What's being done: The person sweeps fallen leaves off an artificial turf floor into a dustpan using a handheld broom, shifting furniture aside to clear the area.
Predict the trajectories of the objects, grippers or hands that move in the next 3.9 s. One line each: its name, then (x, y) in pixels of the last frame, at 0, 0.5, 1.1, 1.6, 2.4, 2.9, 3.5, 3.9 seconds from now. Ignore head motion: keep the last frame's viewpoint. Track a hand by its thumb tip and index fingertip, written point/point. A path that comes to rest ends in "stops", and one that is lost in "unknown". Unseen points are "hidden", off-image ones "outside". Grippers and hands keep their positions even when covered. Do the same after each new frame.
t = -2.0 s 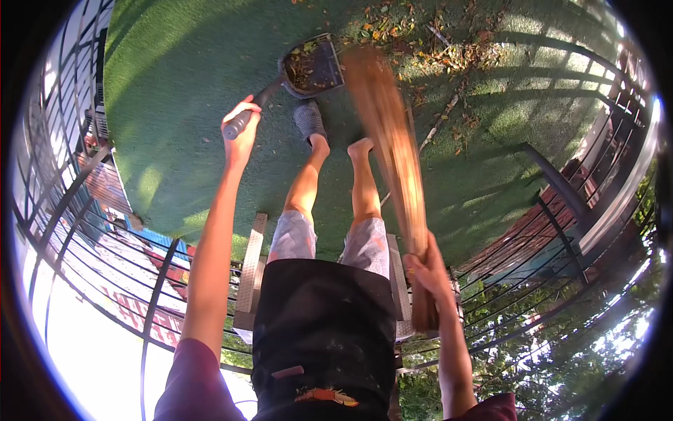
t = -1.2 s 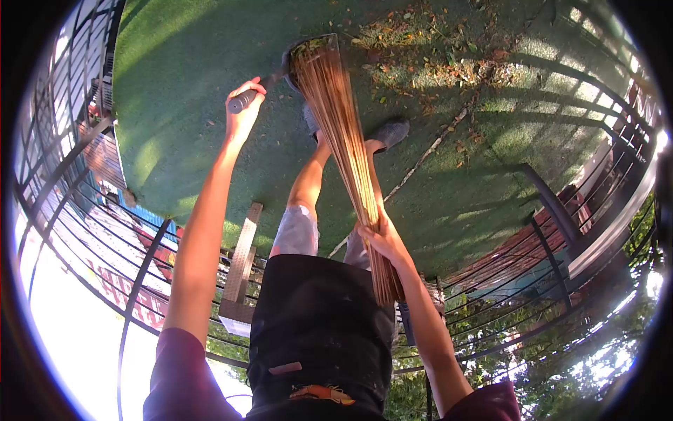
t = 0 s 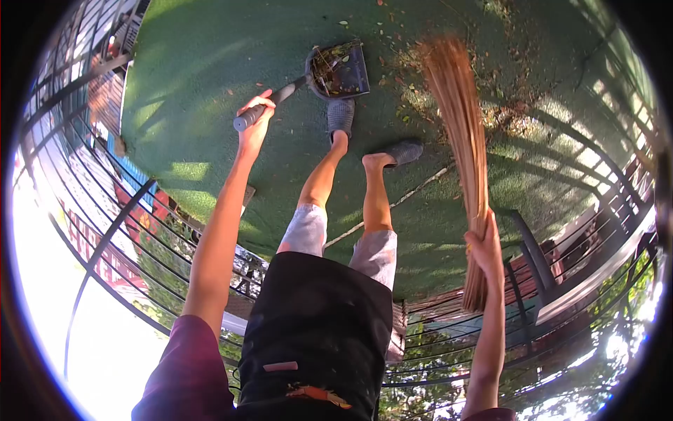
brown stick broom: (469, 158) (299, 88) (382, 54) (336, 156) (392, 175) (468, 141) (473, 151) (381, 192)
dark long-handled dustpan: (331, 72) (260, 100) (246, 107) (250, 118) (275, 111) (322, 114) (319, 117) (312, 113)
left hand: (272, 107)/(272, 104) (232, 141)/(231, 138) (230, 154)/(228, 152) (229, 147)/(228, 145) (230, 154)/(230, 152) (289, 133)/(290, 131) stops
right hand: (471, 234)/(487, 205) (333, 122)/(329, 85) (410, 90)/(416, 54) (369, 197)/(374, 162) (412, 233)/(428, 201) (464, 163)/(477, 143) (468, 187)/(485, 167) (393, 233)/(405, 206)

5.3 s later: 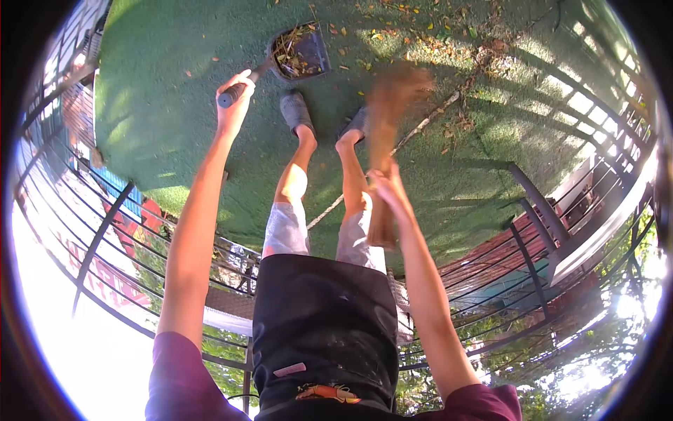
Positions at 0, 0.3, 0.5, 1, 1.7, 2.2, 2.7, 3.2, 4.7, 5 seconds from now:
brown stick broom: (382, 147) (359, 171) (428, 183) (303, 164) (354, 137) (534, 197) (504, 138) (532, 156) (536, 125) (449, 139)
dark long-handled dustpan: (293, 55) (282, 55) (277, 60) (262, 59) (290, 59) (392, 74) (440, 90) (441, 92) (424, 92) (420, 91)
left hand: (251, 86)/(252, 81) (243, 85)/(244, 82) (237, 94)/(238, 91) (234, 100)/(235, 95) (231, 99)/(233, 96) (315, 125)/(316, 124) (390, 128)/(394, 127) (392, 125)/(396, 124) (377, 122)/(379, 120) (379, 123)/(381, 120)
right hand: (371, 171)/(388, 157) (358, 225)/(375, 199) (417, 226)/(435, 208) (305, 220)/(321, 189) (352, 190)/(373, 160) (515, 222)/(519, 222) (500, 161)/(503, 155) (522, 167)/(524, 165) (529, 138)/(531, 137) (461, 176)/(464, 161)

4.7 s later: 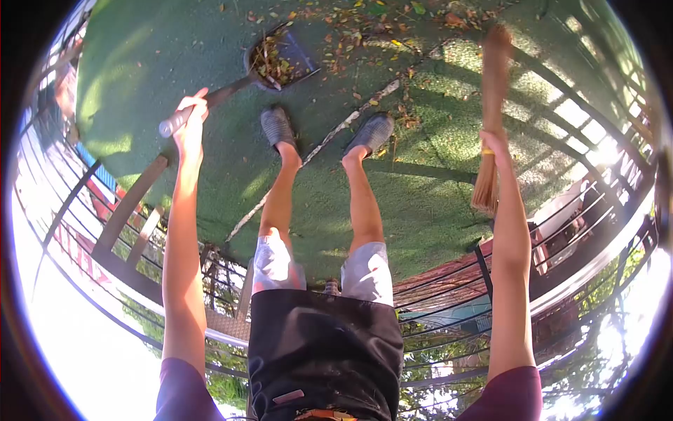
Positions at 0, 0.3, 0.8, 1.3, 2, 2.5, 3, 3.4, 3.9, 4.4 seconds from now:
brown stick broom: (492, 116) (348, 127) (443, 141) (321, 166) (330, 134) (418, 115) (359, 76) (316, 126) (361, 57) (275, 158)
dark long-handled dustpan: (274, 61) (267, 61) (257, 69) (228, 77) (224, 86) (217, 90) (201, 103) (196, 101) (183, 119) (178, 121)
left hand: (202, 104)/(204, 101) (209, 104)/(209, 101) (193, 118)/(193, 115) (194, 116)/(194, 115) (199, 116)/(198, 115) (174, 143)/(173, 143) (160, 149)/(159, 147) (155, 154)/(153, 153) (152, 163)/(152, 163) (151, 165)/(150, 165)
right hand: (480, 132)/(484, 133) (362, 177)/(371, 158) (429, 190)/(439, 174) (341, 230)/(354, 201) (349, 182)/(357, 161) (418, 178)/(445, 152) (359, 106)/(374, 91) (348, 190)/(363, 156) (362, 85)/(372, 71) (304, 220)/(313, 194)

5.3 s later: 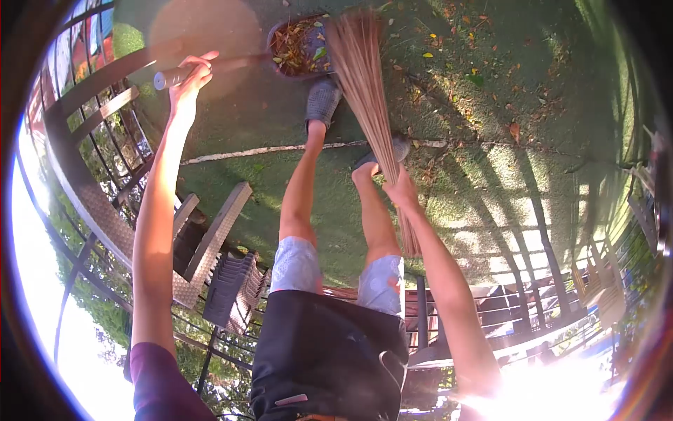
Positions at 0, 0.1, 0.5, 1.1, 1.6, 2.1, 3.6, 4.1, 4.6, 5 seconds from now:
brown stick broom: (376, 128) (374, 135) (514, 108) (357, 151) (507, 80) (345, 133) (349, 10) (298, 106) (333, 57) (344, 99)
dark long-handled dustpan: (296, 47) (291, 50) (293, 50) (277, 45) (256, 65) (230, 74) (190, 100) (178, 109) (181, 112) (181, 131)
left hand: (204, 67)/(207, 68) (206, 64)/(208, 65) (202, 61)/(204, 63) (202, 66)/(203, 65) (166, 122)/(165, 120) (170, 114)/(169, 113) (154, 157)/(153, 156) (153, 156)/(152, 154) (152, 167)/(152, 166) (170, 184)/(170, 184)
right hand: (388, 184)/(400, 161) (389, 199)/(402, 173) (509, 149)/(519, 133) (379, 214)/(389, 189) (508, 131)/(520, 109) (367, 189)/(375, 164) (361, 45)/(374, 16) (331, 146)/(334, 126) (354, 121)/(372, 89) (354, 152)/(366, 126)

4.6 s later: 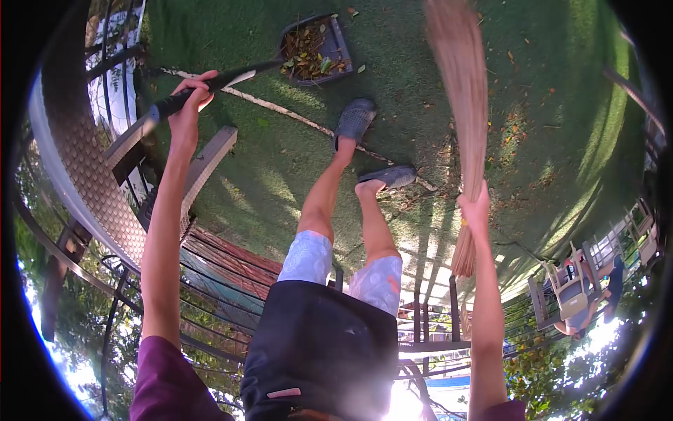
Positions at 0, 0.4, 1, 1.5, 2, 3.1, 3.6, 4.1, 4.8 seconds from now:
brown stick broom: (471, 137) (442, 157) (417, 173) (386, 143) (403, 154) (486, 272) (467, 267) (458, 280) (471, 294)
dark long-handled dustpan: (310, 52) (293, 73) (287, 85) (276, 105) (281, 106) (457, 187) (441, 199) (432, 196) (434, 194)
left hand: (204, 90)/(206, 89) (222, 131)/(223, 131) (215, 141)/(217, 140) (218, 161)/(218, 159) (213, 161)/(213, 160) (418, 232)/(420, 235) (414, 232)/(418, 234) (411, 231)/(411, 231) (405, 224)/(406, 225)
right hand: (461, 198)/(477, 180) (429, 203)/(443, 187) (426, 254)/(443, 227) (395, 187)/(403, 171) (401, 205)/(413, 186) (466, 290)/(475, 285) (455, 276)/(459, 272) (436, 296)/(441, 290) (452, 306)/(456, 302)

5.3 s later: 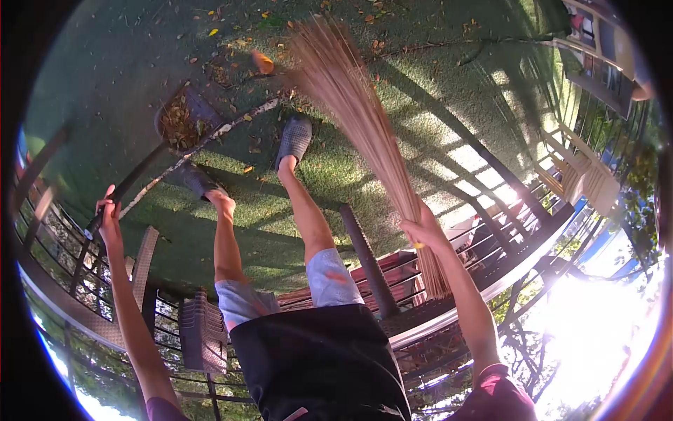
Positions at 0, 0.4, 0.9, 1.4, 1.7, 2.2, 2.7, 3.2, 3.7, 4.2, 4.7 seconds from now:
brown stick broom: (384, 158) (458, 98) (419, 113) (348, 95) (344, 134) (468, 193) (547, 109) (510, 112) (478, 71) (526, 65) (477, 89)
left hand: (111, 203)/(110, 203) (108, 202)/(107, 202) (105, 202)/(104, 201) (105, 200)/(104, 201) (108, 203)/(105, 203) (128, 220)/(130, 214) (375, 237)/(333, 228) (474, 202)/(442, 168) (471, 207)/(439, 193) (469, 213)/(432, 199) (457, 212)/(420, 191)
right hand: (401, 227)/(409, 197) (448, 112)/(451, 109) (430, 185)/(446, 159) (357, 137)/(369, 113) (366, 212)/(378, 184) (454, 247)/(463, 230) (539, 116)/(541, 117) (527, 161)/(529, 142) (485, 99)/(484, 92) (515, 88)/(515, 91) (520, 140)/(507, 108)

